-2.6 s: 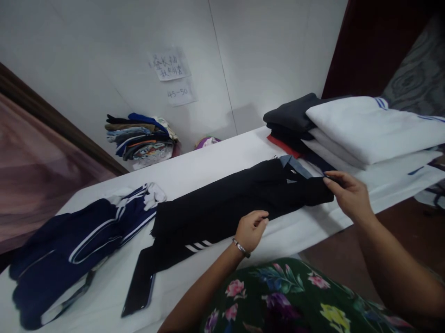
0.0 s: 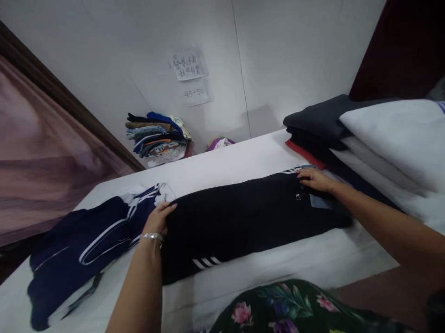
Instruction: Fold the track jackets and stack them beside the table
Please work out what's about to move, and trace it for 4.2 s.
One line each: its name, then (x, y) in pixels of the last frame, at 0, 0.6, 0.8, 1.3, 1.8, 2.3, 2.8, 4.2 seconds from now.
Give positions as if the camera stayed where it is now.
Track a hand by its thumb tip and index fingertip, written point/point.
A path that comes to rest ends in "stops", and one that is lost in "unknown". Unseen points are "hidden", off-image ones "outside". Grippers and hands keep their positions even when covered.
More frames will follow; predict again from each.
left hand: (177, 205)/(173, 205) (186, 207)/(183, 206) (188, 204)/(183, 201) (217, 208)/(211, 198) unknown
right hand: (299, 183)/(296, 182) (291, 175)/(291, 177) (291, 175)/(288, 175) (278, 185)/(276, 177) (282, 180)/(284, 172) (255, 209)/(254, 195) (249, 226)/(248, 207) (310, 217)/(304, 206)

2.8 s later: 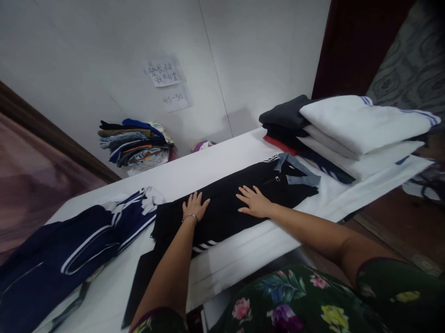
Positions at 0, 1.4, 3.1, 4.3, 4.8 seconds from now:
black track jacket with white stripes: (228, 203) (235, 203) (246, 198) hidden (263, 189)
left hand: (208, 200)/(202, 193) (223, 231)/(222, 225) (171, 222)/(164, 228) unknown
right hand: (238, 209)/(235, 195) (286, 192)/(282, 185) (233, 219)/(228, 207) unknown

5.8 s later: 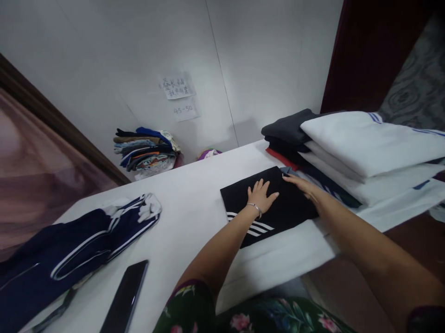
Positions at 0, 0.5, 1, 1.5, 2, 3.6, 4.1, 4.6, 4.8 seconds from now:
black track jacket with white stripes: (273, 203) (272, 203) (272, 203) (270, 203) (270, 205) (260, 202) (226, 225) stops
left hand: (277, 193)/(268, 182) (253, 203)/(246, 195) (257, 205)/(249, 196) unknown
right hand: (283, 177)/(278, 175) (286, 183)/(285, 181) (284, 182)/(283, 172) (271, 189)/(275, 179) (268, 179)/(271, 171) (298, 219)/(296, 225) (269, 205)/(269, 202) (269, 207)/(270, 200) (263, 212)/(264, 205)

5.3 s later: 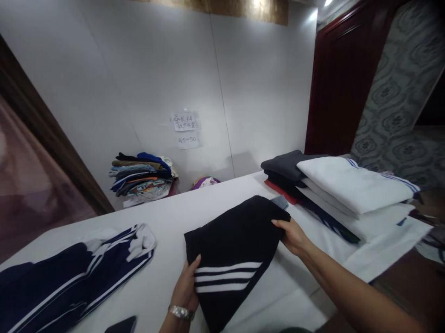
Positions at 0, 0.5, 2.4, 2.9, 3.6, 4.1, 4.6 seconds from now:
black track jacket with white stripes: (235, 250) (244, 219) (297, 154) (298, 152) (250, 176) stops
navy track jacket with white trim: (63, 285) (63, 285) (63, 285) (63, 285) (63, 285) (63, 285) outside
left hand: (204, 254)/(199, 245) (206, 227)/(202, 217) (290, 162)/(277, 156) (285, 198)/(283, 196) (282, 244)/(278, 246) (223, 261)/(224, 262) (86, 303)/(45, 307)
right hand: (272, 221)/(271, 214) (279, 194)/(280, 185) (317, 149)/(324, 142) (292, 174)/(286, 165) (280, 210)/(272, 203) (242, 266)/(232, 263) (250, 275)/(239, 270)

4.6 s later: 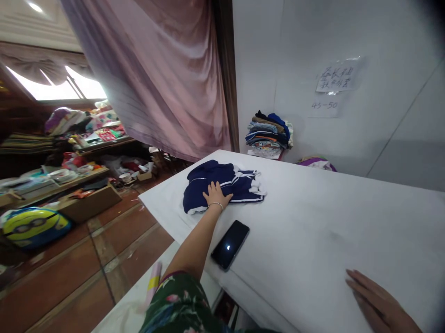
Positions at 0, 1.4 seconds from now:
left hand: (229, 193)/(218, 182) (226, 169)/(222, 171)
right hand: (358, 304)/(343, 282) (351, 289)/(338, 276)

